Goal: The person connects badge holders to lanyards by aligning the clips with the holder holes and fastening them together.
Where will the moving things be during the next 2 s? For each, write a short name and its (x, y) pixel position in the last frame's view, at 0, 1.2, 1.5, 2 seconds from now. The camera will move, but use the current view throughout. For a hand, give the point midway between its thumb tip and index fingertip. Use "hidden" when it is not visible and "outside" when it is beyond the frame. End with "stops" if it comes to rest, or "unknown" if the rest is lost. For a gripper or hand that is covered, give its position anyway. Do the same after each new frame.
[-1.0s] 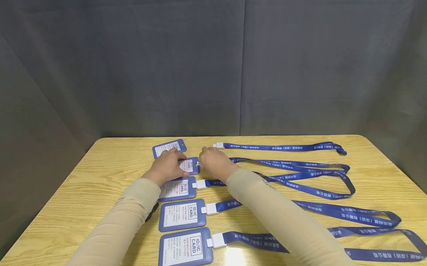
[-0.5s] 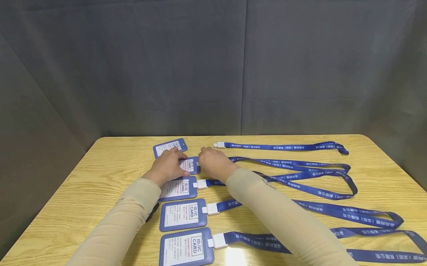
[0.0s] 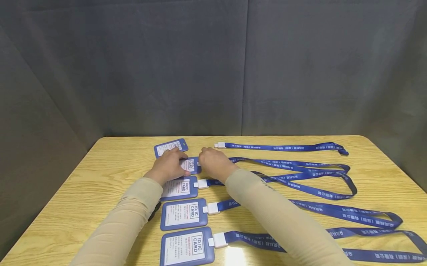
left hand: (191, 163) (188, 155) (185, 149) (179, 147)
right hand: (204, 161) (210, 156) (220, 151) (234, 146)

